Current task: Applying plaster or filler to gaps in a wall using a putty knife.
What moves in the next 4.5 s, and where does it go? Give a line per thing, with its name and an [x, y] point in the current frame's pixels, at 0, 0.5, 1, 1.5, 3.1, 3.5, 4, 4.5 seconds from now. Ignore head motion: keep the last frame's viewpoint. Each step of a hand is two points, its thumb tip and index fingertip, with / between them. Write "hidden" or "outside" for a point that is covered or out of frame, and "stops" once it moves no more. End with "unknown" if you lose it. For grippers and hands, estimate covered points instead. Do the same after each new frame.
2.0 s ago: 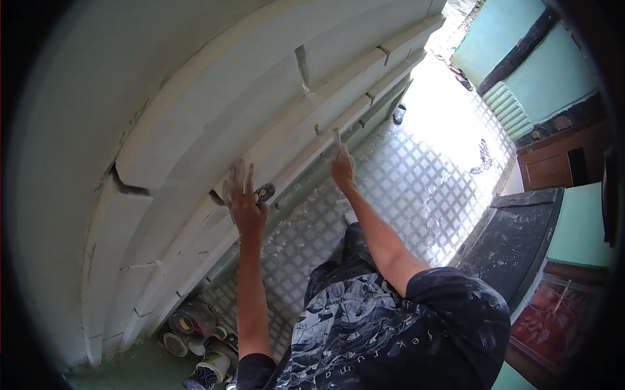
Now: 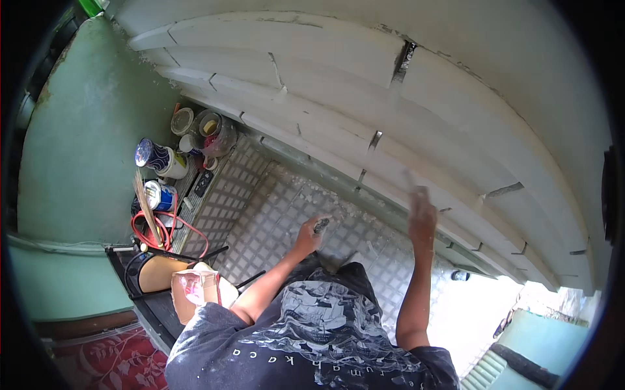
putty knife with dark handle: [320, 225] [281, 222] [281, 202] [299, 171] [362, 179] [361, 179] [362, 179] [367, 176]
folded white sandpaper sheet: [411, 183] [398, 164] [366, 181] [439, 195] [446, 193] [449, 198] [460, 208] [486, 229]
left hand: [322, 230]/[330, 217] [288, 225]/[290, 214] [290, 198]/[293, 188] [314, 167]/[320, 157] [371, 173]/[375, 172] [369, 173]/[373, 173] [371, 174]/[374, 174] [375, 170]/[381, 171]
right hand: [421, 199]/[422, 195] [388, 173]/[394, 159] [382, 182]/[386, 168] [423, 195]/[435, 183] [433, 205]/[445, 192] [439, 202]/[452, 194] [456, 214]/[468, 207] [478, 234]/[486, 226]

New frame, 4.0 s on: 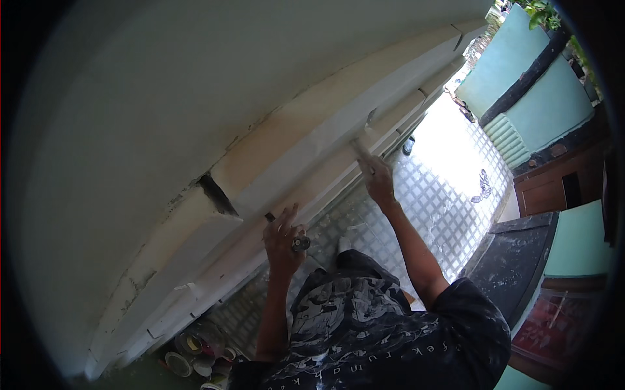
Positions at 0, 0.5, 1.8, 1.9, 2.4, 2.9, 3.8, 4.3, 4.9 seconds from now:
putty knife with dark handle: [302, 245] [300, 240] [359, 230] [354, 240] [336, 302] [350, 322] [307, 337] [294, 358] [305, 372]
folded white sandpaper sheet: [361, 152] [389, 129] [404, 119] [388, 158] [369, 163] [353, 237] [263, 290] [219, 270] [176, 316]
left hand: [299, 235]/[301, 232] [297, 229]/[300, 224] [362, 229]/[358, 225] [356, 236]/[352, 232] [335, 294]/[331, 294] [346, 315]/[342, 313] [301, 332]/[299, 330] [287, 354]/[285, 351] [297, 370]/[294, 369]
right hand: [365, 159]/[364, 144] [391, 139]/[387, 127] [403, 129]/[403, 110] [395, 163]/[387, 150] [386, 151]/[374, 155] [360, 229]/[360, 230] [270, 281]/[255, 279] [250, 294]/[237, 292] [190, 326]/[189, 325]

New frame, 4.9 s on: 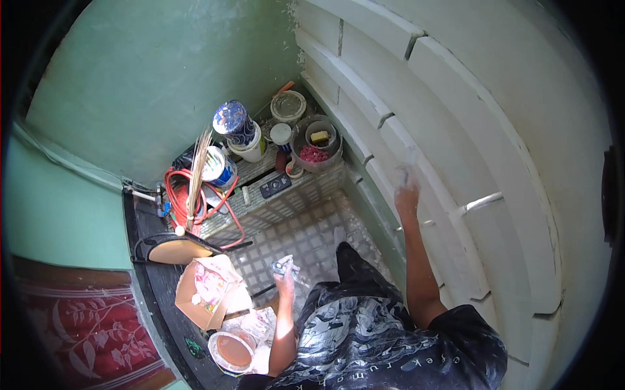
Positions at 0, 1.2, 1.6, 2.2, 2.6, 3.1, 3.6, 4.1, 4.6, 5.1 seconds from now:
putty knife with dark handle: [285, 270] [282, 201] [260, 189] [252, 175] [249, 170] [269, 157] [316, 134] [325, 138] [335, 129] [328, 154]
folded white sandpaper sheet: [409, 164] [337, 69] [307, 67] [333, 68] [327, 83] [350, 111] [340, 122] [347, 137] [348, 137] [349, 145]
left hand: [290, 262]/[290, 258] [283, 188]/[283, 186] [262, 179]/[263, 177] [257, 166]/[258, 164] [255, 160]/[256, 158] [276, 148]/[279, 147] [329, 126]/[335, 127] [341, 142]/[337, 142] [344, 138]/[345, 135] [333, 160]/[338, 148]
right hand: [396, 176]/[392, 172] [327, 74]/[323, 77] [310, 72]/[305, 76] [325, 67]/[322, 71] [324, 89]/[319, 96] [342, 119]/[338, 124] [332, 129]/[347, 111] [359, 145]/[368, 141] [349, 155]/[352, 146] [353, 152]/[358, 146]

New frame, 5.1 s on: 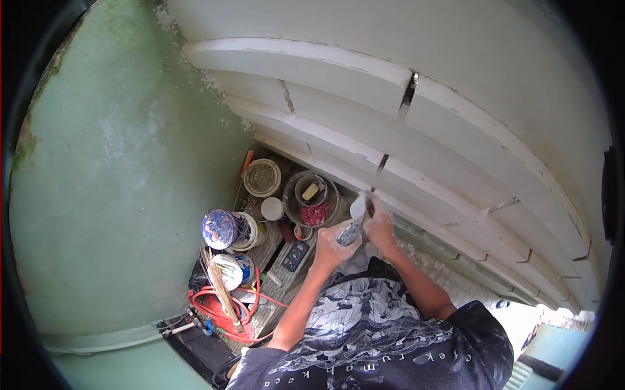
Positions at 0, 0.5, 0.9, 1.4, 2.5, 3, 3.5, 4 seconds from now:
putty knife with dark handle: [349, 234] [341, 240] [335, 246] [301, 244] [272, 218] [164, 163] stops
folded white sandpaper sheet: [358, 208] [353, 210] [343, 209] [334, 226] [334, 225] [322, 201] [298, 135] [302, 98]
left hand: [356, 237]/[354, 222] [351, 239]/[348, 226] [342, 256]/[348, 238] [307, 233]/[314, 218] [292, 226]/[285, 224] [173, 156]/[169, 162] unknown
right hand: [364, 208]/[363, 198] [359, 248]/[358, 204] [336, 252]/[342, 201] [341, 220]/[333, 213] [334, 237]/[331, 220] [332, 213]/[315, 197] [304, 147]/[292, 134] [305, 101]/[298, 97]

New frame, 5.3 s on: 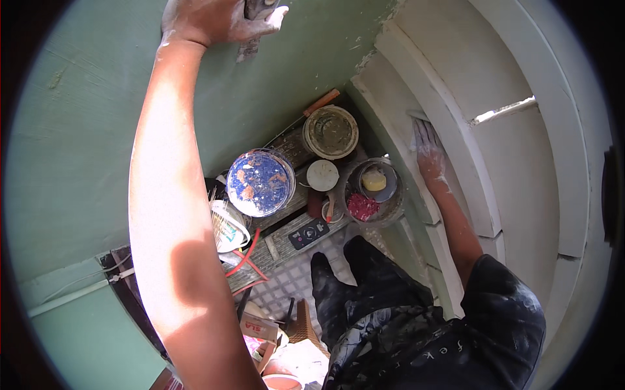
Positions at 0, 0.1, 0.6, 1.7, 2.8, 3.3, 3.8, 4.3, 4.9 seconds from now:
putty knife with dark handle: [255, 19] [267, 15] [260, 12] [247, 18] [247, 16] [244, 20] [243, 20] [250, 18] [260, 16]
folded white sandpaper sheet: [420, 130] [417, 112] [415, 134] [377, 107] [401, 139] [401, 115] [395, 91] [373, 94] [376, 77]
left hand: [276, 11]/[241, 4] [287, 5]/outside [275, 10]/[249, 2] [265, 12]/outside [266, 11]/outside [260, 13]/outside [258, 12]/outside unknown
right hand: [411, 139]/[410, 119] [413, 128]/[411, 109] [405, 144]/[404, 128] [378, 126]/[373, 110] [400, 153]/[397, 132] [398, 133]/[395, 106] [385, 105]/[387, 83] [376, 113]/[371, 98] [374, 99]/[371, 80]

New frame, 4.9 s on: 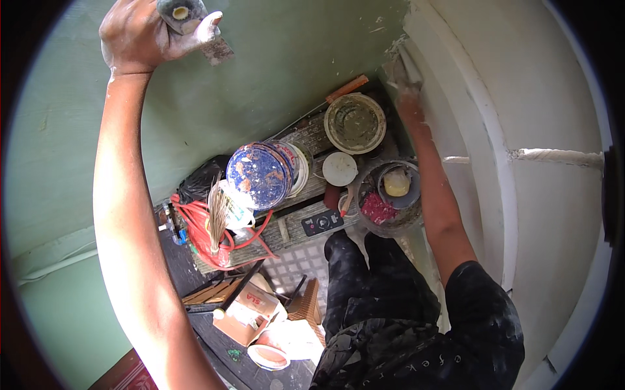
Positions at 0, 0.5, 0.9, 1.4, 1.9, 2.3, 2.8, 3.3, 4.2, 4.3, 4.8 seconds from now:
putty knife with dark handle: [193, 26] [199, 24] [200, 21] [192, 27] [179, 33] [185, 27] [187, 26] [187, 29] [220, 11] [208, 25] [212, 31]
folded white sandpaper sheet: [405, 67] [403, 75] [400, 78] [400, 72] [410, 78] [399, 69] [418, 80] [397, 149] [447, 156] [443, 144] [441, 138]
left hand: [213, 9]/[164, 16] [222, 7]/[173, 14] [217, 9]/[180, 1] [208, 16]/[180, 3] [202, 19]/[166, 7] [206, 16]/[174, 4] [209, 12]/outside [206, 13]/outside [241, 5]/outside [224, 19]/[192, 6] [226, 28]/[195, 17]
right hand: [403, 92]/[399, 70] [400, 94]/[399, 76] [403, 98]/[406, 80] [396, 90]/[400, 75] [397, 82]/[401, 70] [401, 79]/[407, 69] [409, 92]/[416, 68] [396, 162]/[393, 143] [442, 165]/[444, 147] [436, 168]/[438, 146] [427, 151]/[432, 131]

